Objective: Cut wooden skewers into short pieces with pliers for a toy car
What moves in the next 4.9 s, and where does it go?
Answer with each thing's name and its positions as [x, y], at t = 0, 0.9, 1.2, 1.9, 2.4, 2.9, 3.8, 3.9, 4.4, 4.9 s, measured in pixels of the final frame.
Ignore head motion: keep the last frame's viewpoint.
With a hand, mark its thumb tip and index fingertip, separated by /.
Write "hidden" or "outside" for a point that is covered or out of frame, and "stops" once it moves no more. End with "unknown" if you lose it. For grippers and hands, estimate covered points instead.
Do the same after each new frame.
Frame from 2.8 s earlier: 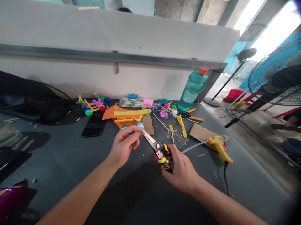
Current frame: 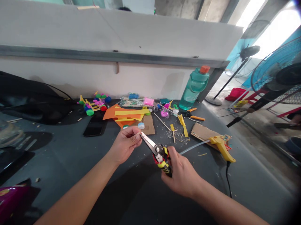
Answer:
yellow and black pliers: [163, 157] [162, 157] [163, 157] [162, 158] [161, 157] [162, 158] [163, 154] [164, 154] [164, 153] [165, 151]
left hand: [142, 135]/[140, 138] [142, 135]/[141, 137] [142, 134]/[140, 136] [143, 135]/[141, 137] [142, 134]/[141, 136] [142, 137]/[140, 137] [142, 129]/[142, 140] [142, 129]/[142, 139] [141, 130]/[143, 139] [143, 132]/[146, 139]
right hand: [166, 171]/[165, 159] [165, 171]/[166, 161] [165, 171]/[166, 161] [165, 172]/[165, 162] [163, 171]/[165, 161] [166, 172]/[166, 162] [166, 166]/[167, 156] [167, 165]/[167, 155] [167, 164]/[169, 154] [169, 162]/[170, 153]

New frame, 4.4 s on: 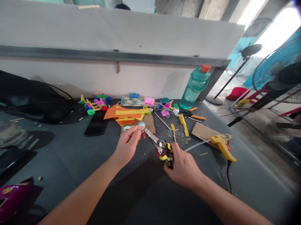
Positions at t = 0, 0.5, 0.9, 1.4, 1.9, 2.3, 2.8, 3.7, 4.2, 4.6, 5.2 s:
yellow and black pliers: [165, 152] [166, 151] [168, 149] [164, 155] [163, 157] [163, 155] [163, 157] [163, 157] [166, 150] [170, 143] [163, 129]
short wooden skewer pieces: [142, 129] [143, 131] [143, 128] [143, 130] [143, 132] [142, 132] [142, 132] [142, 131] [142, 130] [141, 128] [153, 137]
left hand: [142, 130]/[144, 138] [143, 131]/[146, 138] [141, 129]/[144, 136] [142, 131]/[144, 137] [143, 133]/[145, 138] [143, 132]/[144, 134] [143, 134]/[142, 135] [143, 134]/[143, 135] [143, 131]/[143, 133] [140, 127]/[143, 133] [155, 140]/[155, 141]
right hand: [168, 163]/[169, 153] [170, 161]/[171, 152] [168, 162]/[170, 153] [167, 170]/[167, 160] [167, 171]/[167, 160] [167, 169]/[168, 159] [167, 172]/[168, 162] [166, 170]/[167, 161] [166, 164]/[169, 157] [170, 146]/[170, 146] [170, 137]/[167, 132]

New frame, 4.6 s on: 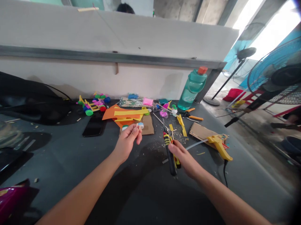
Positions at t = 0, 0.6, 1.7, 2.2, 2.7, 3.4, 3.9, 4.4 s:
yellow and black pliers: [169, 142] [162, 129] [162, 132] stops
short wooden skewer pieces: [140, 128] [152, 137] [160, 152] [160, 154] [162, 151] hidden hidden hidden
left hand: [139, 128]/[142, 134] [154, 140]/[154, 141] [163, 150]/[165, 158] [163, 153]/[163, 160] [163, 155]/[164, 160] [155, 153]/[163, 149] stops
right hand: [168, 146]/[169, 146] [169, 138]/[166, 132] [161, 147]/[161, 152] [157, 153]/[157, 154] [162, 150]/[161, 151] [163, 151]/[160, 154] stops

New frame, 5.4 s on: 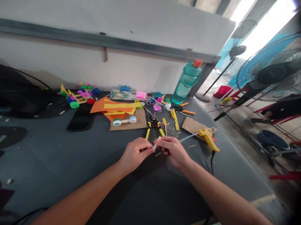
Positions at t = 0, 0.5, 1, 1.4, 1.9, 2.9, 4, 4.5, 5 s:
yellow and black pliers: [154, 126] [154, 126] [154, 126] [154, 126] [154, 126] [154, 126] [153, 127] [159, 137] [161, 140]
short wooden skewer pieces: [157, 144] [158, 142] [158, 145] [158, 146] [158, 145] [152, 143] [141, 131] [151, 139] [138, 125]
left hand: [155, 150]/[154, 152] [156, 149]/[154, 153] [156, 150]/[150, 157] [156, 151]/[151, 158] [155, 147]/[154, 153] [151, 146]/[153, 148] [146, 136]/[147, 136] [154, 141]/[157, 141] [142, 128]/[143, 130]
right hand: [156, 141]/[155, 144] [157, 141]/[155, 143] [158, 146]/[155, 141] [158, 145]/[157, 143] [158, 143]/[157, 142] [155, 141]/[153, 141] [161, 142]/[160, 127] [158, 152]/[158, 132] [161, 157]/[154, 148]

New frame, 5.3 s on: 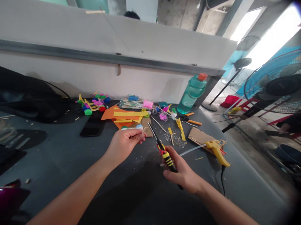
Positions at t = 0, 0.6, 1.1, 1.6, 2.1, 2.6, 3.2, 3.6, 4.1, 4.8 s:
yellow and black pliers: [165, 154] [164, 153] [164, 148] [163, 147] [166, 152] [163, 151] [163, 153] [163, 152] [163, 153] [164, 155]
short wooden skewer pieces: [144, 131] [143, 131] [159, 149] [159, 146] [150, 137] [146, 134] stops
left hand: [146, 135]/[147, 136] [144, 136]/[145, 134] [161, 155]/[161, 161] [164, 151]/[165, 153] [155, 142]/[156, 144] [146, 137]/[147, 141] [144, 135]/[146, 139] [145, 135]/[145, 141] [146, 136]/[145, 143] [147, 138]/[149, 142]
right hand: [165, 173]/[160, 153] [166, 168]/[164, 148] [167, 161]/[159, 158] [153, 172]/[168, 140] [169, 171]/[160, 157] [167, 169]/[161, 151] [167, 167]/[164, 146] [167, 168]/[165, 146] [168, 170]/[164, 148] [167, 171]/[166, 158]

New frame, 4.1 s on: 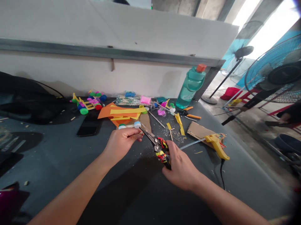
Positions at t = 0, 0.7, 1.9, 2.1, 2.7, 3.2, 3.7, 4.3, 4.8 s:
yellow and black pliers: [161, 150] [162, 152] [160, 153] [161, 154] [161, 153] [160, 156] [160, 156] [161, 155] [159, 156]
right hand: [167, 166]/[163, 145] [166, 167]/[165, 154] [164, 169]/[165, 157] [164, 167]/[165, 157] [160, 167]/[162, 150] [158, 173]/[159, 155] [160, 170]/[162, 159] [159, 172]/[161, 154] [160, 173]/[160, 157]

